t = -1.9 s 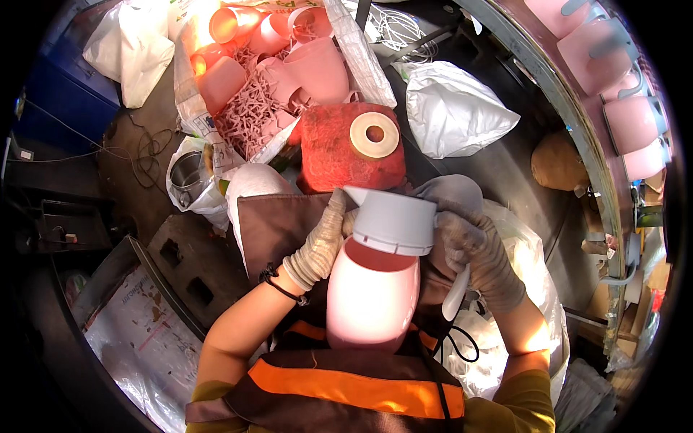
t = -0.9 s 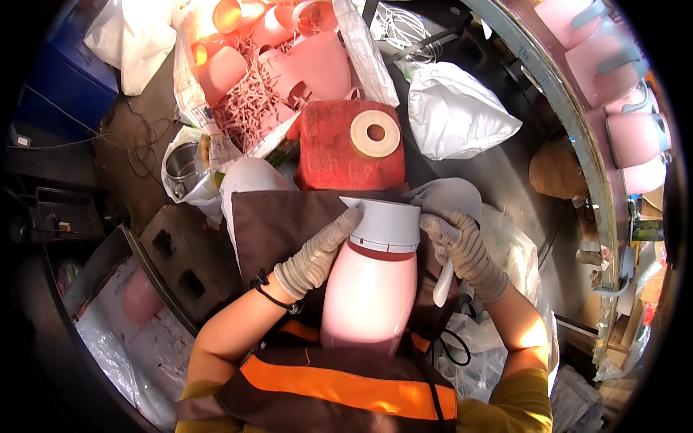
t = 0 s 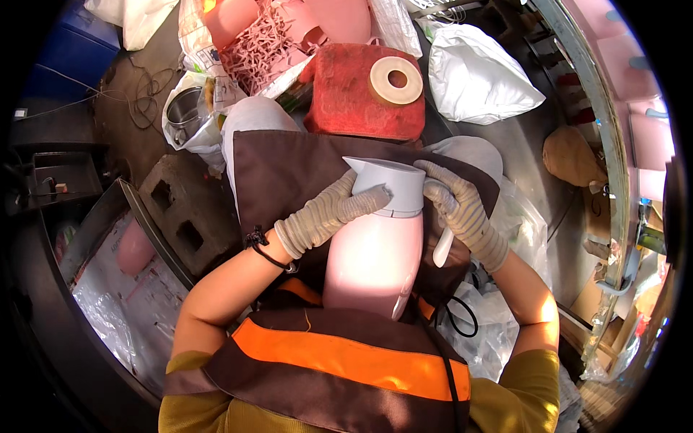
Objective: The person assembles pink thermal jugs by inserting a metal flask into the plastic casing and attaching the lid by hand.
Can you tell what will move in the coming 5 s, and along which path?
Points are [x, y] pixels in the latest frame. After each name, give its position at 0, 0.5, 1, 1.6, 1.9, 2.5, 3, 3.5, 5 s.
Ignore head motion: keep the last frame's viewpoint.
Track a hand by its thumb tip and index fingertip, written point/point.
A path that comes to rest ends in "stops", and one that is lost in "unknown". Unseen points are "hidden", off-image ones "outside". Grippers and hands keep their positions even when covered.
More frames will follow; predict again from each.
pink plastic jug casing: [374, 263] [377, 247] [378, 250] [380, 246] [380, 246] [379, 253] [376, 261] [385, 258] [428, 76]
grey jug lid with spout and handle: [389, 187] [411, 149] [397, 176] [403, 168] [403, 169] [396, 177] [393, 189] [403, 186] [466, 30]
beige ring-shaped tapping block: [396, 80] [396, 80] [396, 80] [396, 80] [396, 80] [396, 80] [396, 80] [406, 82] [310, 62]
left hand: [387, 193]/[396, 174] [356, 146]/[398, 164] [360, 149]/[401, 159] [362, 151]/[400, 161] [361, 149]/[403, 160] [382, 178]/[403, 169] [387, 202]/[395, 178] [419, 113]/[413, 66] [285, 23]/[328, 37]
right hand: [423, 185]/[416, 169] [451, 158]/[437, 155] [439, 172]/[427, 162] [445, 165]/[433, 157] [446, 167]/[431, 158] [434, 174]/[426, 157] [427, 189]/[419, 169] [427, 227]/[431, 168] [462, 89]/[510, 29]

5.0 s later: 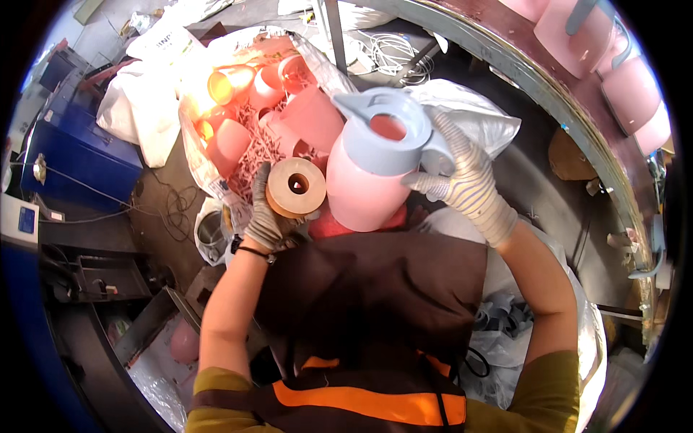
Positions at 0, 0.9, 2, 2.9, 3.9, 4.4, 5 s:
pink plastic jug casing: [366, 193] [361, 203] [393, 193] [395, 206] hidden hidden hidden
grey jug lid with spout and handle: [387, 132] [404, 156] [415, 124] [403, 147] hidden hidden hidden
beige ring-shaped tapping block: [296, 186] [382, 125] [303, 24] [314, 90] [346, 191] stops
pink plastic jug casing: hidden hidden hidden hidden [273, 422] [188, 368] [236, 313]
left hand: [262, 164]/[300, 163] [408, 151]/[391, 94] [322, 47]/[324, 8] [335, 108]/[309, 71] [288, 413]/[276, 409] [172, 384]/[164, 372] [199, 322]/[193, 299]
right hand: [402, 186]/[424, 107] [391, 172]/[389, 156] [459, 162]/[457, 150] [447, 170]/[465, 150] unknown

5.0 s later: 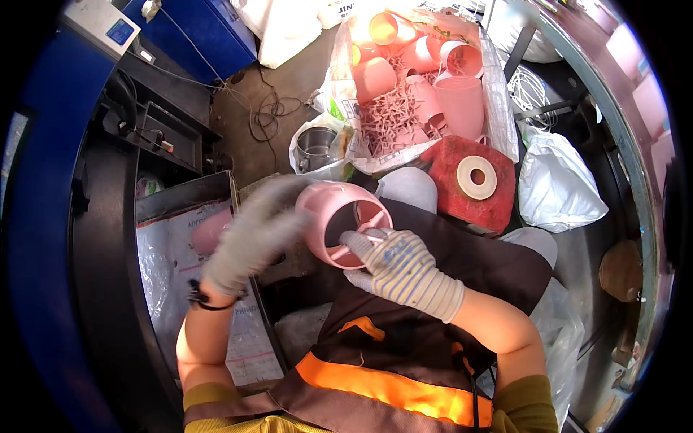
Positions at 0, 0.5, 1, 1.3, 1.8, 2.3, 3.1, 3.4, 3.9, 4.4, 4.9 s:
pink plastic jug casing: [342, 223] [356, 232] [384, 277] [480, 317] [454, 288] [457, 294] [447, 301] [448, 300] [447, 300] [438, 308] [439, 306]
grey jug lid with spout and handle: hidden hidden hidden hidden hidden hidden [513, 242] [488, 242] [481, 244] [469, 254] [467, 255]
left hand: [294, 211]/[300, 186] [337, 208]/[346, 194] [368, 209]/[380, 200] [487, 279]/[493, 271] [464, 239]/[467, 240] [477, 233]/[473, 240] [457, 250]/[474, 240] [460, 225]/[480, 233] [458, 215]/[481, 229] [463, 255]/[471, 242] [477, 198]/[473, 170]
right hand: [356, 272]/[354, 243] [351, 270]/[348, 256] [439, 251]/[452, 166] [477, 306]/[495, 291] [483, 355]/[483, 360] [458, 349]/[450, 350] [540, 280]/[534, 263] [520, 256]/[511, 244] [512, 253]/[506, 238] [493, 266]/[493, 246] [479, 290]/[491, 247]

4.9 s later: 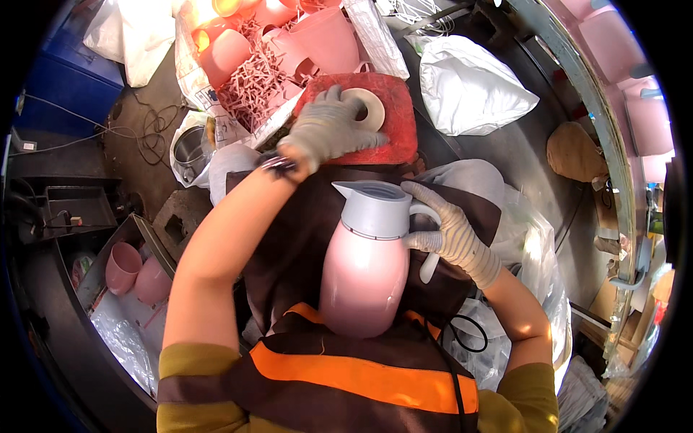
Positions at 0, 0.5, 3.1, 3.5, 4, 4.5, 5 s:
beige ring-shaped tapping block: [361, 110] [325, 260] [366, 120] stops
pink plastic jug casing: [365, 278] [383, 274] hidden hidden hidden hidden hidden
grey jug lid with spout and handle: [376, 209] [433, 225] hidden hidden hidden hidden hidden
pink plastic jug casing: [154, 280] [154, 280] [152, 292] [139, 292] [170, 284] [222, 242] [171, 246]
left hand: [368, 137]/[354, 107] [312, 246]/[330, 245] [162, 270]/[150, 266] [122, 305]/[118, 305] [163, 255]/[165, 241] [224, 222]/[223, 185] [124, 217]/[129, 211]
right hand: [406, 245]/[404, 189] [440, 278]/[468, 211] [529, 35]/[528, 8] [320, 99]/[313, 49] [204, 294]/[187, 260] [266, 243]/[261, 233] [200, 176]/[191, 100]

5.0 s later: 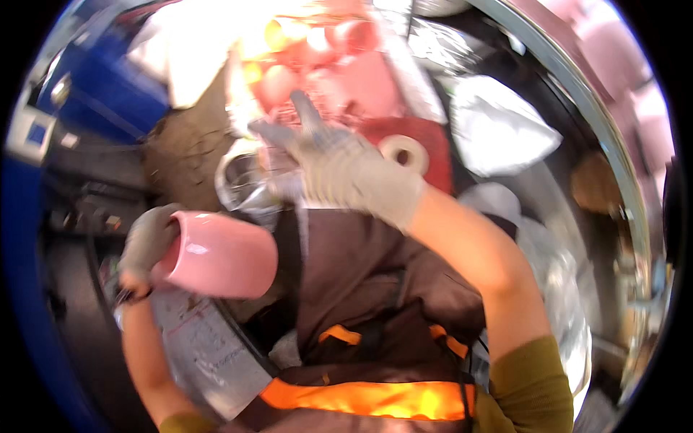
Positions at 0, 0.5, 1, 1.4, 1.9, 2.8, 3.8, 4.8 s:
pink plastic jug casing: [220, 255] [413, 283] [434, 274] [416, 290] [410, 267] [395, 275] [412, 291] [412, 294]
grey jug lid with spout and handle: hidden [505, 305] [516, 270] [452, 214] [468, 176] [467, 190] [417, 216] [419, 230]
left hand: [177, 224]/[181, 220] [397, 238]/[405, 218] [443, 220]/[448, 218] [436, 257]/[447, 206] [383, 232]/[402, 215] [398, 230]/[414, 224] [407, 218]/[430, 216] [398, 221]/[417, 214]
right hand: [269, 193]/[264, 131] [503, 312]/[504, 308] [527, 274]/[536, 265] [477, 214]/[481, 180] [491, 201]/[489, 177] [505, 200]/[485, 184] [455, 202]/[438, 191] [447, 223]/[437, 198]

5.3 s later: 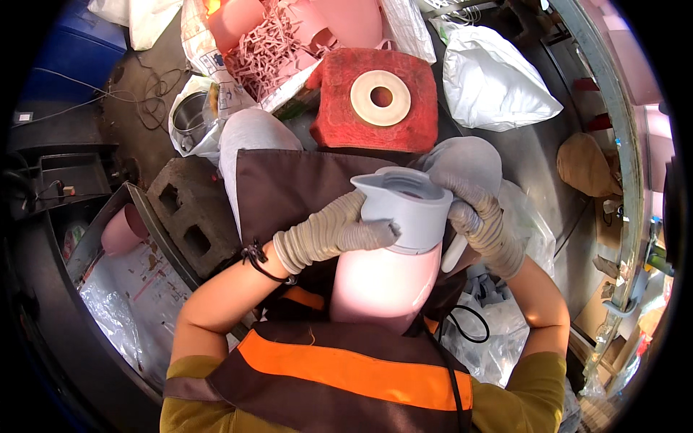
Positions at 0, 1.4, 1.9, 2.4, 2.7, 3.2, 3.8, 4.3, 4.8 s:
beige ring-shaped tapping block: [380, 99] [380, 99] [380, 99] [380, 99] [383, 97] [338, 253] [346, 28] outside hidden
pink plastic jug casing: [383, 285] [387, 271] [384, 275] [384, 278] [388, 282] [394, 293] [391, 89] [384, 100] [387, 106]
grey jug lid with spout and handle: [404, 209] [400, 188] [394, 198] [397, 205] [408, 209] [432, 228] [422, 48] [398, 56] [382, 50]
left hand: [398, 245]/[414, 193] [362, 189]/[394, 176] [378, 208]/[400, 186] [352, 171]/[355, 168] [384, 124]/[374, 92] [332, 235]/[358, 246] [342, 21]/[358, 27] outside unknown
right hand: [445, 217]/[433, 182] [439, 183]/[429, 149] [436, 190]/[421, 166] [432, 235]/[422, 179] [439, 262]/[432, 189] [453, 288]/[461, 211] [441, 119]/[460, 45] [433, 94]/[446, 57] [435, 92]/[445, 68]

